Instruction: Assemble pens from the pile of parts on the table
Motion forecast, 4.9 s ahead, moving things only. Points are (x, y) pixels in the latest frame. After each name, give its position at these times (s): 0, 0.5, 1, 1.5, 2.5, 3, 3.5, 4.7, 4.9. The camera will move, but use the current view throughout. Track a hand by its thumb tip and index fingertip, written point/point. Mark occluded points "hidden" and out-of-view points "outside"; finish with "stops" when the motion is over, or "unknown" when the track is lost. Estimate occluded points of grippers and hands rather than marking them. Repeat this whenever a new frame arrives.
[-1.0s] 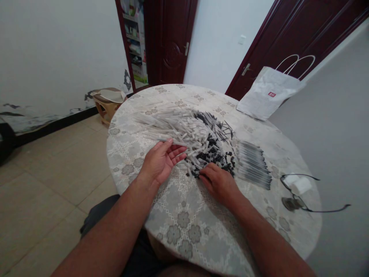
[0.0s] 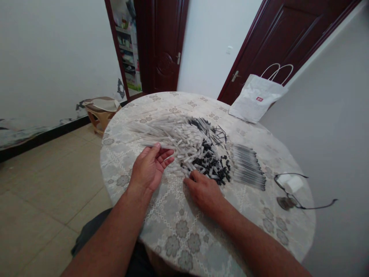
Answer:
translucent pen barrel: (159, 148) (160, 148) (163, 150) (178, 159) (188, 162) (190, 162) stops
left hand: (162, 145)/(159, 149) (166, 145)/(162, 151) (166, 145)/(163, 151) (182, 153)/(178, 157) (192, 162)/(188, 161) (195, 162)/(189, 163) stops
right hand: (191, 186)/(189, 188) (192, 186)/(191, 188) (197, 184)/(195, 186) (203, 171)/(202, 166) (203, 170)/(203, 168) (206, 169)/(203, 173) (208, 170)/(205, 178) (207, 174)/(205, 179) (206, 175)/(205, 175)

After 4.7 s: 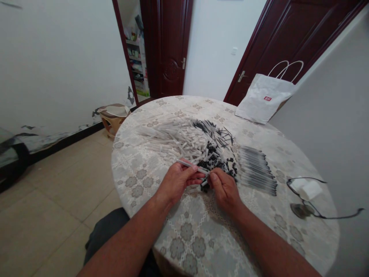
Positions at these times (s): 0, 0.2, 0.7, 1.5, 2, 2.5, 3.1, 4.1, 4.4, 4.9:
translucent pen barrel: (194, 167) (194, 167) (195, 168) (195, 169) (194, 168) (203, 159) (201, 163) (194, 167) stops
left hand: (199, 166)/(195, 168) (198, 166)/(194, 168) (199, 166)/(194, 168) (200, 167)/(193, 168) (198, 169)/(196, 172) (178, 174)/(180, 170) (181, 161)/(181, 159) (180, 155)/(181, 154) (182, 156)/(183, 155) (183, 155)/(184, 155)
right hand: (211, 176)/(210, 181) (210, 178)/(209, 177) (212, 177)/(210, 181) (213, 174)/(212, 187) (208, 177)/(207, 175) (217, 171)/(216, 168) (214, 175)/(212, 172) (209, 179)/(205, 176) (208, 182)/(203, 177) (207, 175)/(208, 179)

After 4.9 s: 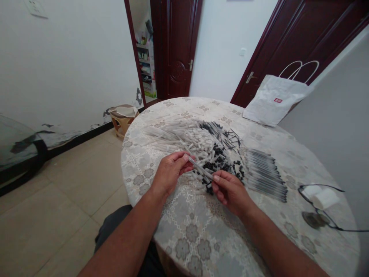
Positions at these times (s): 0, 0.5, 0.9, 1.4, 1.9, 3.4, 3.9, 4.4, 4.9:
translucent pen barrel: (201, 168) (210, 175) (256, 150) hidden hidden hidden hidden hidden hidden
left hand: (190, 156)/(191, 156) (207, 175)/(207, 172) (203, 182)/(204, 178) (200, 187)/(202, 184) (199, 190)/(203, 188) (195, 181)/(196, 178) (204, 182)/(205, 178) (204, 181)/(205, 181) (189, 169)/(190, 167)
right hand: (214, 176)/(214, 181) (214, 186)/(212, 186) (258, 158)/(256, 159) (265, 154)/(262, 155) (253, 159)/(251, 159) (220, 182)/(220, 181) (213, 184)/(211, 181) (210, 185)/(207, 182) (223, 174)/(220, 171)

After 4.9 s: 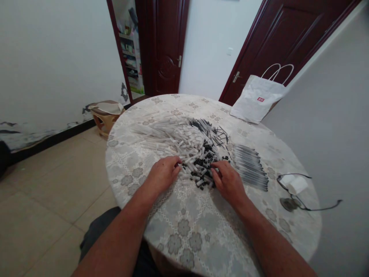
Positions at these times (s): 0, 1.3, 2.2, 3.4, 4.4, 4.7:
translucent pen barrel: hidden hidden hidden (174, 145) (179, 148) (180, 153)
left hand: (180, 166)/(181, 165) (148, 149)/(154, 143) unknown
right hand: (213, 170)/(210, 167) (213, 174)/(210, 170) (211, 175)/(207, 172) (224, 167)/(223, 167) (226, 164)/(227, 164) (224, 163)/(227, 163)

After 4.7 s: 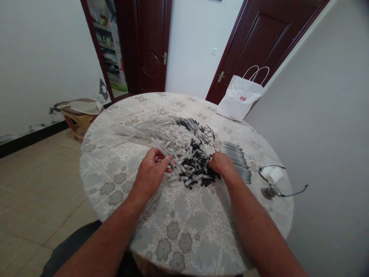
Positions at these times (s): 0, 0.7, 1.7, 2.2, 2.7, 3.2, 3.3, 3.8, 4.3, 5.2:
translucent pen barrel: (167, 155) (167, 157) (165, 155) (164, 155) (175, 161) (178, 161) (168, 157) (162, 156) (166, 159) (171, 159)
thin ink refill: hidden (203, 154) (182, 165) (180, 164) hidden hidden hidden hidden hidden hidden
left hand: (173, 155)/(168, 156) (173, 156)/(168, 158) (169, 153)/(163, 154) (168, 152)/(163, 154) (182, 163)/(177, 162) (180, 162)/(177, 162) (170, 156)/(169, 157) (167, 154)/(163, 157) (174, 155)/(169, 159) (175, 157)/(171, 158)
right hand: (212, 162)/(214, 161) (206, 153)/(209, 145) (187, 170)/(189, 178) (187, 171)/(189, 178) (192, 165)/(188, 164) (204, 154)/(199, 148) (204, 155)/(201, 152) (203, 166)/(199, 163) (199, 164)/(197, 160) (186, 164)/(188, 161)

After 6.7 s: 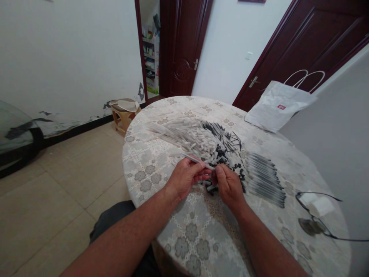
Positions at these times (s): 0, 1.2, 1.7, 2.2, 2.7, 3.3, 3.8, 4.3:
translucent pen barrel: (199, 162) (200, 161) (200, 161) (200, 163) (199, 161) (218, 155) (221, 163) (212, 166)
left hand: (207, 163)/(202, 164) (206, 162)/(202, 163) (207, 163)/(202, 164) (207, 164)/(202, 164) (207, 162)/(202, 164) (192, 173)/(194, 173) (198, 176)/(200, 175) (194, 159)/(197, 158)
right hand: (218, 169)/(215, 180) (220, 168)/(216, 177) (217, 169)/(215, 179) (217, 169)/(215, 179) (215, 170)/(214, 181) (234, 165)/(232, 164) (236, 173)/(235, 172) (230, 177)/(227, 175)

